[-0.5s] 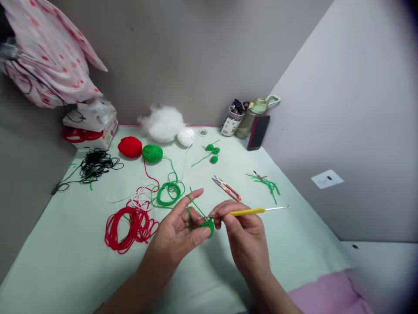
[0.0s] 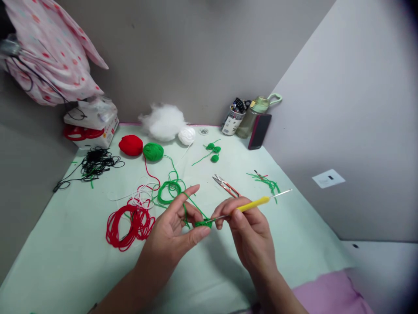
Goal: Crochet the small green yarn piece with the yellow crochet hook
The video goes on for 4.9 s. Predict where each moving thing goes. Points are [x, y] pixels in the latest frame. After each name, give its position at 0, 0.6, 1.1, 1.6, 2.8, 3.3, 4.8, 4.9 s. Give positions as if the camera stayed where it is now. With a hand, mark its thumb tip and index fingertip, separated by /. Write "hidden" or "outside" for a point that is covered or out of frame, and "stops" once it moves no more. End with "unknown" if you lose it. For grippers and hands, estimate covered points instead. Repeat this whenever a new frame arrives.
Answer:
yellow crochet hook: [253, 205] [261, 213] [262, 216] [231, 289] [248, 203] [251, 202] [257, 237] [255, 241]
small green crochet piece: [204, 224] [204, 226] [203, 223] [207, 228] [208, 223] [203, 222] [199, 218] [199, 217]
left hand: [210, 222]/[196, 187] [208, 225]/[199, 192] [208, 223]/[204, 201] [212, 230]/[197, 187] [212, 222]/[207, 196] [205, 223]/[203, 196] [196, 217]/[204, 199] [196, 217]/[204, 198]
right hand: [233, 209]/[224, 215] [233, 218]/[223, 223] [233, 217]/[224, 221] [207, 240]/[205, 234] [227, 207]/[219, 210] [231, 208]/[223, 215] [219, 227]/[210, 233] [219, 228]/[208, 235]

